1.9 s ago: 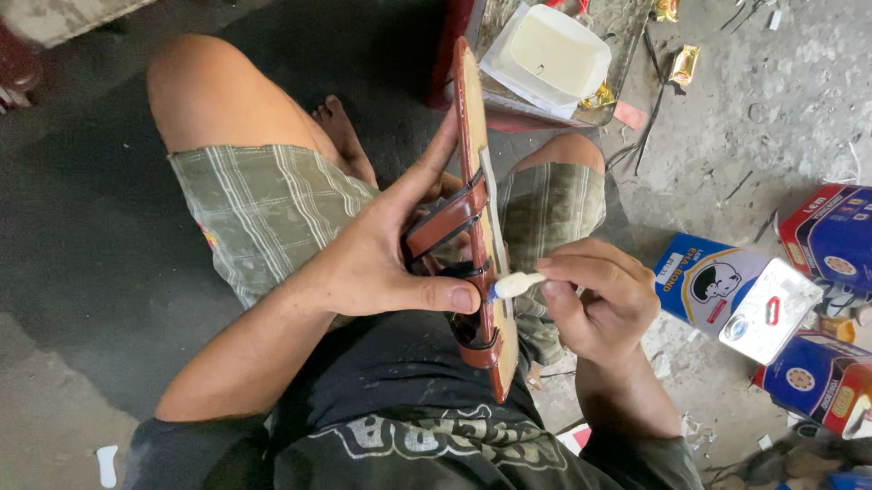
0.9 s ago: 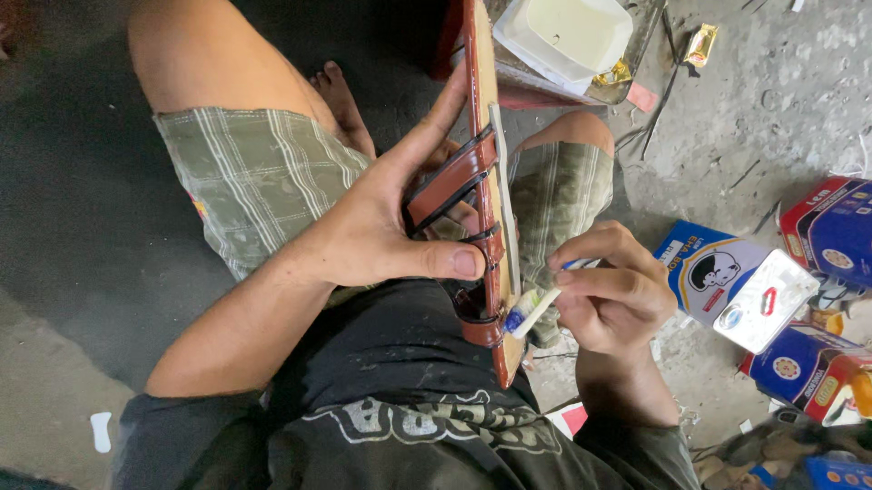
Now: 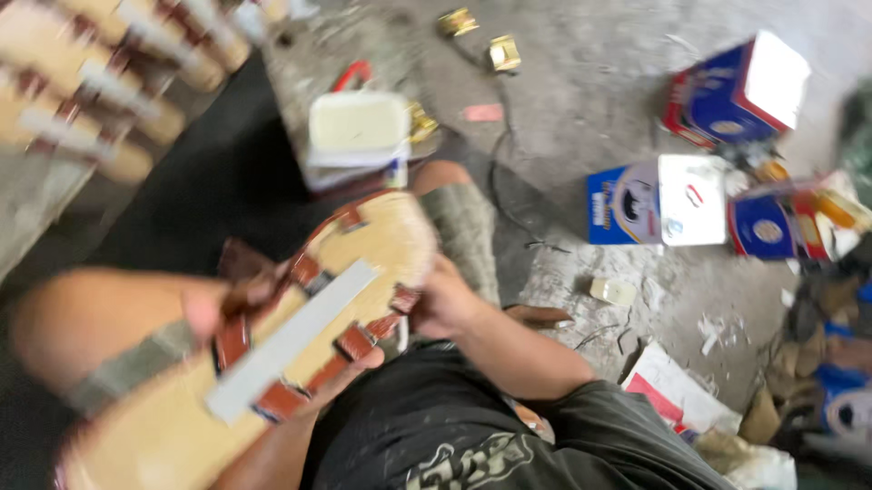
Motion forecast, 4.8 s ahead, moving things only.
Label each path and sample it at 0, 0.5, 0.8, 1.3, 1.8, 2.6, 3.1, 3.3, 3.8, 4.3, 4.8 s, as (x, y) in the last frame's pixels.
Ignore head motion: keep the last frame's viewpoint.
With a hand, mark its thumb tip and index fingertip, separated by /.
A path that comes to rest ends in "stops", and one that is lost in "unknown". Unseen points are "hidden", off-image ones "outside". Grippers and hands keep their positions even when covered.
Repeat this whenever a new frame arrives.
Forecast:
white and blue toothbrush: (402, 218) (503, 163) (468, 126) (323, 183) (413, 219) (409, 233) (434, 235) (435, 235) (370, 254) (437, 259) (434, 233)
brown strapped sandal with tan sole: (266, 354) (384, 228) (357, 197) (194, 252) outside (12, 188) (51, 174) stops
brown strapped sandal with tan sole: hidden hidden hidden outside outside outside outside outside (55, 320) (289, 233) (321, 309)
left hand: (359, 353)/(335, 268) (182, 265)/(119, 229) (308, 314)/(210, 240) (200, 335)/outside (69, 246)/outside (72, 183)/outside outside unknown
right hand: (401, 263)/(371, 246) (460, 206)/(466, 161) (407, 191)/(424, 138) (295, 221)/(316, 199) (387, 235)/(397, 234) (387, 249)/(395, 249) (408, 245)/(415, 248) (409, 245)/(410, 242) (344, 299)/(362, 284) (398, 312)/(422, 294) (437, 253)/(442, 238)

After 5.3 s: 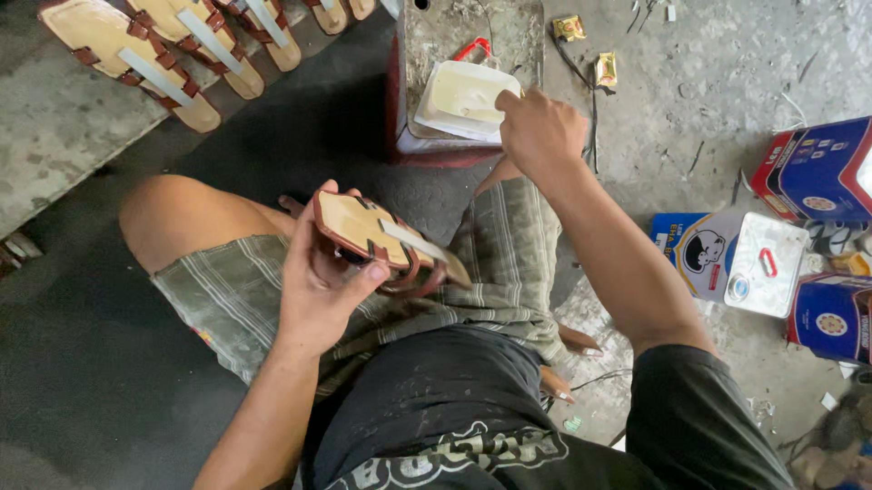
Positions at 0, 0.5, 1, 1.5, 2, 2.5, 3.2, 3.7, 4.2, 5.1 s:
white and blue toothbrush: (501, 109) (483, 211) (469, 242) (468, 275) (472, 291) (475, 293) (487, 243) (476, 274) (486, 279) (491, 292)
brown strapped sandal with tan sole: (388, 242) (395, 232) (411, 226) (419, 241) (425, 261) (432, 271) (437, 303) (427, 333) stops
left hand: (379, 266)/(330, 190) (411, 281)/(370, 231) (429, 300)/(403, 263) (428, 314)/(402, 268) (431, 327)/(400, 259) (438, 343)/(401, 249) (417, 327)/(422, 229) (392, 308)/(402, 210) (387, 289)/(394, 205) (377, 287)/(395, 201)
right hand: (513, 114)/(502, 105) (500, 223)/(494, 208) (478, 251)/(478, 240) (476, 277)/(476, 269) (480, 292)/(482, 283) (480, 294)/(482, 282) (495, 249)/(502, 241) (485, 267)/(490, 261) (496, 270)/(498, 267) (497, 286)/(499, 283)

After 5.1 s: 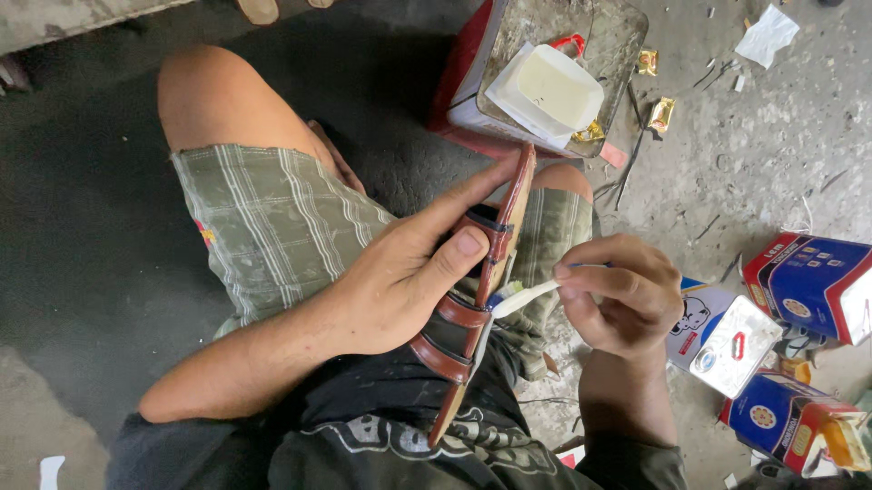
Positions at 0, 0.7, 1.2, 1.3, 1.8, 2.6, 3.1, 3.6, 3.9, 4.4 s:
white and blue toothbrush: (552, 284) (606, 143) (594, 154) (581, 178) (525, 248) (536, 265) (511, 322) (558, 294) (554, 263) (539, 217)
brown strapped sandal with tan sole: (480, 299) (455, 312) (438, 242) (448, 245) (483, 272) (483, 267) (445, 222) (437, 175) (468, 127) (490, 156)
left hand: (477, 240)/(505, 162) (426, 283)/(464, 209) (411, 204)/(410, 140) (428, 213)/(422, 137) (475, 243)/(465, 147) (474, 246)/(458, 143) (424, 226)/(401, 121) (408, 194)/(358, 87) (412, 218)/(458, 170) (430, 219)/(482, 249)
right hand: (558, 280)/(565, 277) (606, 156)/(611, 144) (600, 158)/(601, 149) (585, 185)/(586, 174) (534, 251)/(541, 243) (547, 263)/(552, 255) (522, 300)/(526, 291) (513, 300)/(501, 276) (495, 276)/(495, 252) (547, 219)/(561, 216)

